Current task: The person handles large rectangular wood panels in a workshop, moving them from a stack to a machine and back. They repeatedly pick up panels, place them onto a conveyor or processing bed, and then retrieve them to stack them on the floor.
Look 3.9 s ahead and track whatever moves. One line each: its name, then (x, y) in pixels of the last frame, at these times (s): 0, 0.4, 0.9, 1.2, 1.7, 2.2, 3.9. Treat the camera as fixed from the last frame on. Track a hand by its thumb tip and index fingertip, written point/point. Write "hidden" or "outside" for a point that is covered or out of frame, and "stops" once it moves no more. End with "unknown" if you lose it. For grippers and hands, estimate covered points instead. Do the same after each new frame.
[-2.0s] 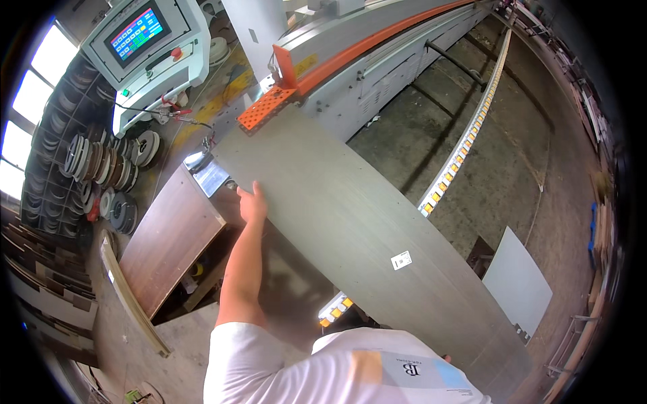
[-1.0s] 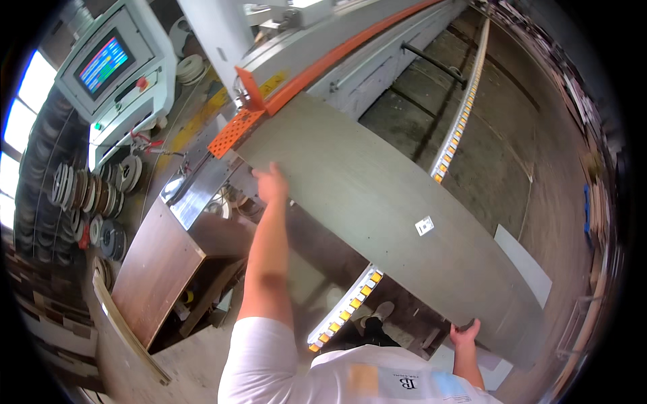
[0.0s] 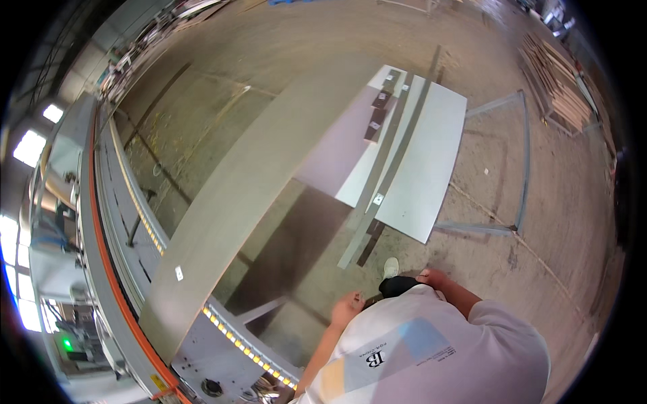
small drilled wood piece with label: (390, 80) (390, 80) (390, 80) (390, 80) (396, 75) (389, 73) (376, 160)
small drilled wood piece with label: (382, 99) (382, 99) (382, 99) (382, 99) (382, 99) (382, 99) (380, 169)
small plain wood piece with label: (374, 125) (374, 125) (374, 125) (374, 125) (374, 125) (374, 125) (384, 171)
left hand: (360, 301)/(357, 293) (361, 276)/(360, 270) (368, 180)/(367, 181) (370, 130)/(370, 129) (390, 92)/(384, 85) (384, 85)/(378, 84) (387, 182)/(373, 179)
right hand: (417, 280)/(421, 282) (435, 244)/(438, 249) (422, 172)/(427, 171) (420, 158)/(429, 151) (418, 158)/(427, 152) (417, 155)/(427, 150) (397, 199)/(395, 202)

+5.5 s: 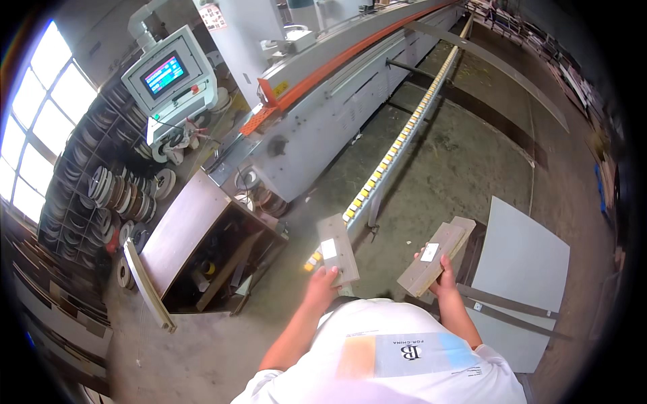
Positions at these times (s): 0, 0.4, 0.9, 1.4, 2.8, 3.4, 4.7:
small drilled wood piece with label: (337, 248) (287, 188) (305, 163) (305, 137) (263, 118) (293, 103) (321, 67)
small drilled wood piece with label: (432, 260) (408, 224) (369, 201) (388, 169) (357, 143) (374, 127) (271, 148)
small plain wood piece with label: (455, 238) (423, 200) (378, 184) (400, 163) (350, 142) (367, 123) (365, 146)
left hand: (336, 267)/(339, 262) (304, 230)/(304, 224) (306, 226)/(306, 219) (299, 198)/(301, 194) (272, 143)/(262, 146) (296, 127)/(289, 128) (272, 155)/(275, 156)
right hand: (447, 255)/(429, 246) (421, 216)/(402, 214) (381, 188)/(363, 197) (397, 162)/(378, 167) (359, 134)/(350, 147) (378, 117)/(365, 129) (363, 137)/(354, 147)

